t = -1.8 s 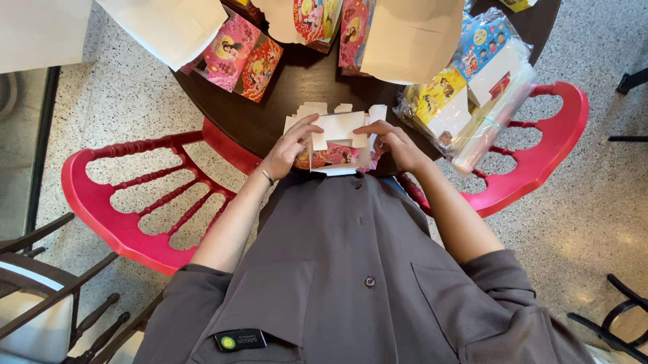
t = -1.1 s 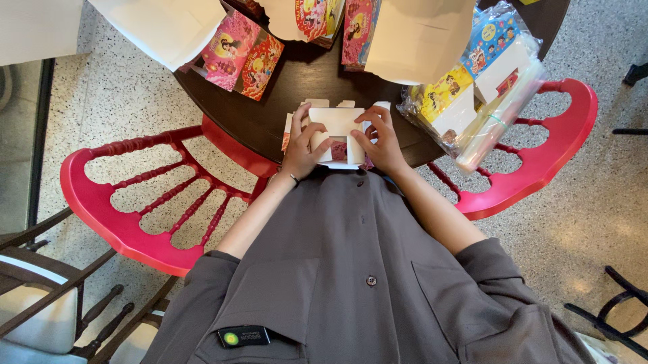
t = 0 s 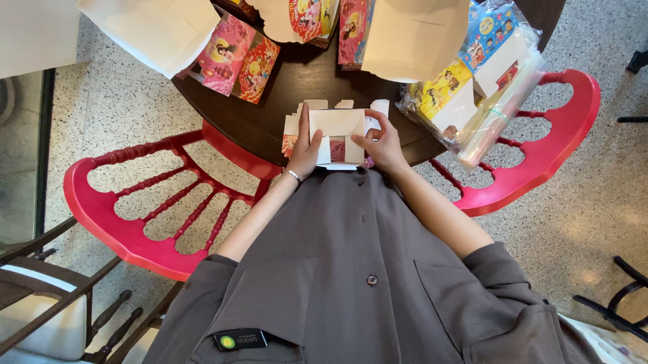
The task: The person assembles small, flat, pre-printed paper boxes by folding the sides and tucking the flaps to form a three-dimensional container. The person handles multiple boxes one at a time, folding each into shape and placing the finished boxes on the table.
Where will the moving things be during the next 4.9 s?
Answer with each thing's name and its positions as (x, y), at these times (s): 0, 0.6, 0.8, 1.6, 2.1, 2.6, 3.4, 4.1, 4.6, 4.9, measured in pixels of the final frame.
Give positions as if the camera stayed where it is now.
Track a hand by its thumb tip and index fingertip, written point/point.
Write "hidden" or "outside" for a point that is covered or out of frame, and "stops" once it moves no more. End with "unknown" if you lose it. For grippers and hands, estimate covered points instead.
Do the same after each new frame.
colorful printed paper box: (336, 136) (336, 136) (336, 136) (338, 122) (336, 122) (341, 123) (338, 110) (408, 151) outside hidden
left hand: (322, 129)/(305, 103) (321, 129)/(304, 103) (313, 146)/(303, 116) (329, 135)/(322, 151) (326, 130)/(319, 144) (331, 130)/(308, 128) (330, 124)/(309, 102) (369, 164)/(366, 138) (369, 146)/(370, 135) (365, 144)/(362, 132)
right hand: (354, 139)/(362, 115) (361, 135)/(370, 115) (366, 146)/(372, 127) (354, 138)/(358, 150) (349, 136)/(363, 145) (357, 126)/(370, 126) (354, 123)/(369, 104) (433, 157)/(430, 143) (577, 12)/(574, 8) unknown

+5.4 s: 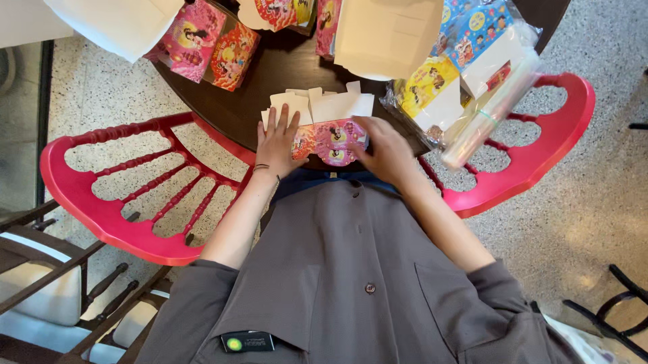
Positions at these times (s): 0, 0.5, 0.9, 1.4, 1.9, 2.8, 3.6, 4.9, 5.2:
colorful printed paper box: (322, 125) (319, 122) (293, 117) (301, 148) (284, 155) (273, 180) (267, 183) (280, 174) (294, 150)
left hand: (305, 162)/(296, 112) (299, 155)/(290, 112) (276, 141)/(256, 111) (293, 169)/(301, 131) (301, 194)/(289, 121) (298, 230)/(262, 135) (303, 240)/(255, 133) (239, 161)/(223, 94) (268, 146)/(281, 102)
right hand: (358, 144)/(361, 118) (333, 152)/(332, 136) (326, 155)/(326, 151) (298, 174)/(291, 157) (304, 161)/(303, 137) (296, 176)/(291, 149) (293, 178)/(295, 156) (304, 180)/(293, 177) (312, 162)/(303, 161)

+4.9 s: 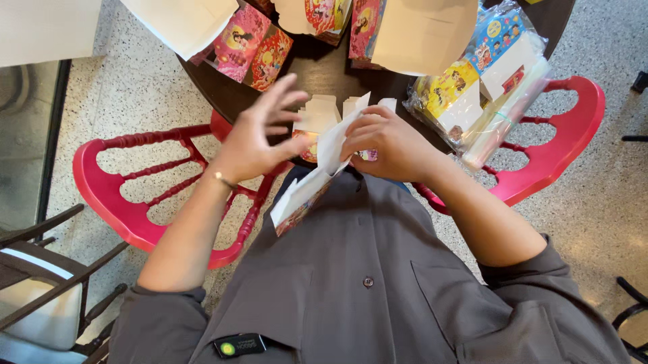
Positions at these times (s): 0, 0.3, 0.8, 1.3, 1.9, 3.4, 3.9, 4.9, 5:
colorful printed paper box: (319, 170) (329, 147) (335, 162) (337, 140) (344, 122) (336, 124) (337, 119) (342, 127) (342, 124)
left hand: (301, 142)/(287, 81) (317, 136)/(332, 95) (296, 174)/(312, 157) (300, 139)/(296, 125) (311, 129)/(318, 101) (316, 125)/(303, 105) (320, 118)/(300, 99) (331, 131)/(308, 104) (332, 129)/(307, 105)
right hand: (358, 164)/(350, 160) (362, 151)/(355, 148) (390, 172)/(379, 162) (376, 145)/(382, 128) (374, 124)/(381, 96) (357, 121)/(361, 95) (357, 120)/(354, 102) (358, 128)/(365, 92) (358, 127)/(364, 90)

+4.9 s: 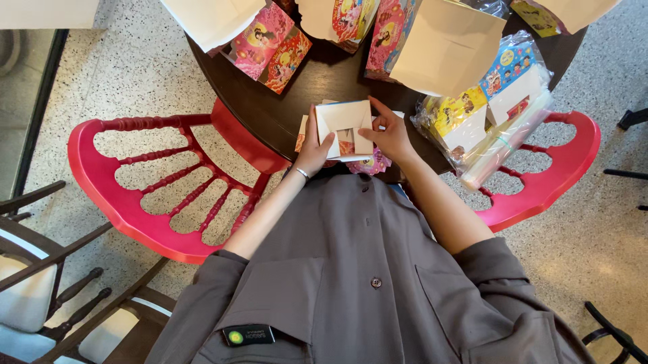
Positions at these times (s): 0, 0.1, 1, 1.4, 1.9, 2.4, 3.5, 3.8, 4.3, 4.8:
left hand: (333, 132)/(312, 103) (334, 131)/(312, 104) (327, 117)/(314, 98) (328, 106)/(315, 91) (335, 147)/(334, 150) (335, 134)/(320, 145) (339, 134)/(310, 110) (333, 131)/(310, 109) (329, 142)/(306, 119) (330, 150)/(308, 130)
right hand: (361, 132)/(371, 97) (361, 131)/(370, 95) (364, 102)/(365, 91) (370, 111)/(370, 94) (359, 146)/(358, 147) (355, 135)/(359, 147) (353, 138)/(367, 112) (351, 130)/(364, 109) (348, 142)/(362, 115) (364, 146)/(369, 124)

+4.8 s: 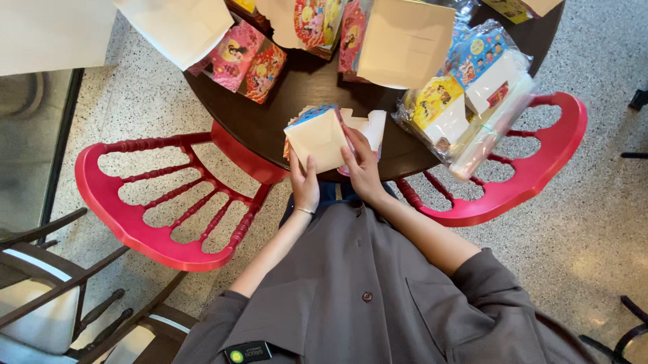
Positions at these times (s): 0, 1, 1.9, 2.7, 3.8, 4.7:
colorful printed paper box: (318, 140) (558, 7) hidden hidden hidden outside
colorful printed paper box: hidden (356, 128) (351, 133) (348, 131) (339, 128) (341, 148)
left hand: (312, 157)/(291, 140) (359, 152)/(352, 135) (333, 164)/(331, 124) (321, 125)/(318, 107) (330, 152)/(315, 127) (327, 149)/(334, 125)
right hand: (344, 149)/(347, 128) (515, 35)/(530, 10) (361, 167)/(368, 130) (391, 129)/(395, 121) (369, 110)/(369, 85) (371, 150)/(378, 109)

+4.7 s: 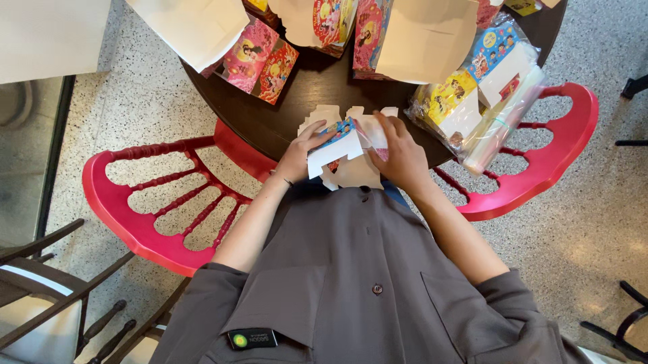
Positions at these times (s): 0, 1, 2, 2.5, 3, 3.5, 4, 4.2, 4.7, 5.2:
colorful printed paper box: (342, 155) (350, 149) (353, 150) (346, 145) (356, 153) (353, 137) (346, 130) stops
left hand: (329, 156)/(335, 133) (344, 149)/(340, 121) (334, 121)/(334, 107) (338, 140)/(316, 111) (350, 179)/(319, 141) (330, 130)/(315, 111) (343, 152)/(317, 125) (334, 149)/(321, 136) (339, 139)/(315, 116) (339, 140)/(313, 113)
right hand: (372, 157)/(378, 117) (377, 148)/(356, 127) (367, 114)/(365, 106) (373, 137)/(377, 111) (366, 151)/(371, 116) (392, 108)/(391, 99) (369, 147)/(379, 126) (367, 149)/(372, 129) (364, 136)/(372, 123) (366, 132)/(372, 101)

